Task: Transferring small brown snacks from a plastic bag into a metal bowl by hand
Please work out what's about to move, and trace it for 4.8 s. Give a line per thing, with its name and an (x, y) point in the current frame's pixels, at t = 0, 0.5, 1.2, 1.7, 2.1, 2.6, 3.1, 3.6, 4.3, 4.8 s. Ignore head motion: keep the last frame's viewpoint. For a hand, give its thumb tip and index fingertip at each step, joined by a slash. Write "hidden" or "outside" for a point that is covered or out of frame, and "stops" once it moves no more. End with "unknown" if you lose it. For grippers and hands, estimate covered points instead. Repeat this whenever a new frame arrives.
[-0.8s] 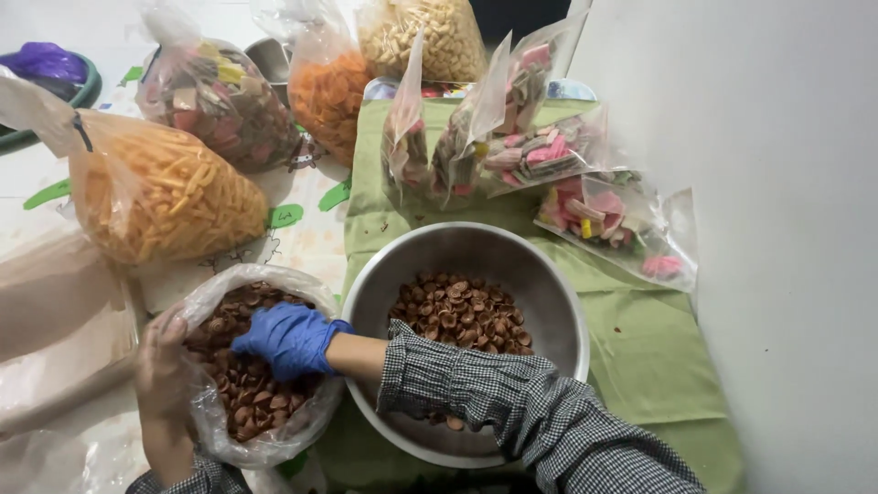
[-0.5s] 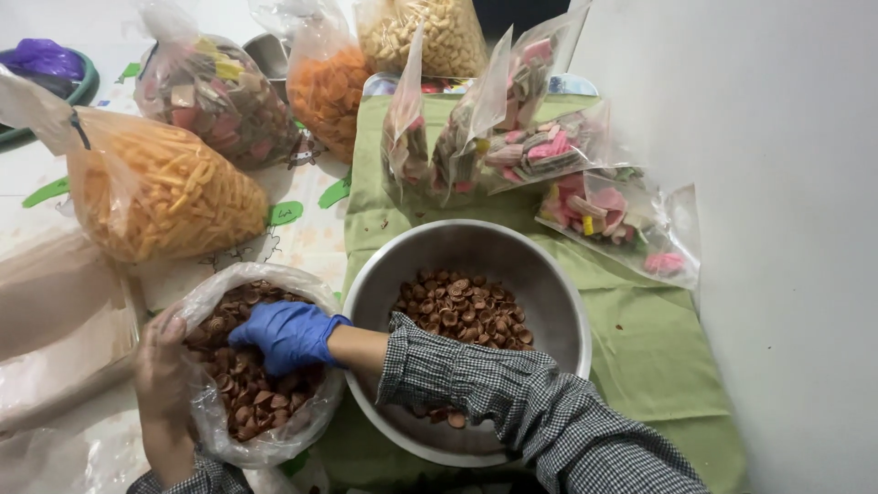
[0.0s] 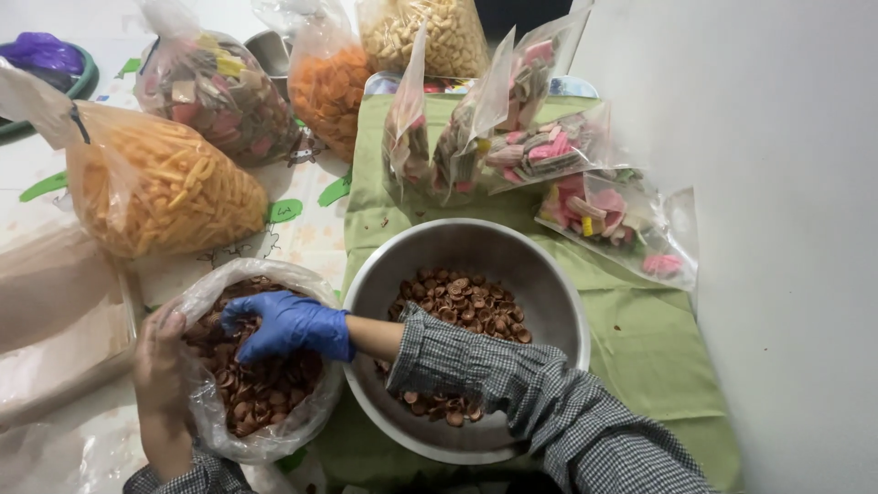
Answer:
handful of brown shell-shaped snacks: (244, 329) (365, 291) hidden hidden hidden hidden hidden hidden hidden hidden
left hand: (174, 315)/(179, 302) (174, 315)/(179, 298) (168, 324)/(180, 306) (196, 319)/(172, 298) (181, 314)/(177, 307) (188, 323)/(177, 306) stops
right hand: (240, 358)/(226, 331) (366, 317)/(340, 298) (444, 345)/(412, 315) (275, 382)/(248, 345) (212, 403)/(180, 328) (262, 378)/(235, 342) (256, 383)/(229, 369) (223, 342)/(209, 303) (222, 381)/(224, 309) (254, 413)/(209, 339)

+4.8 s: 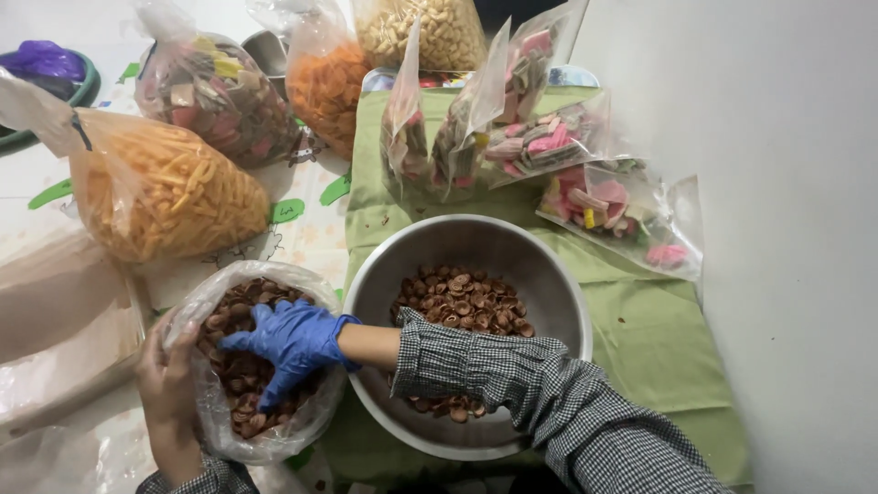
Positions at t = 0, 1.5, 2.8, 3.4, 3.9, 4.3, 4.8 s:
handful of brown shell-shaped snacks: hidden hidden hidden (248, 336) (248, 334) (250, 328) (245, 315)
right hand: (261, 411)/(215, 339) (268, 383)/(229, 349) (272, 366)/(228, 341) (252, 359)/(230, 332) (251, 357)/(230, 332) (255, 342)/(214, 319) (241, 334)/(219, 318)

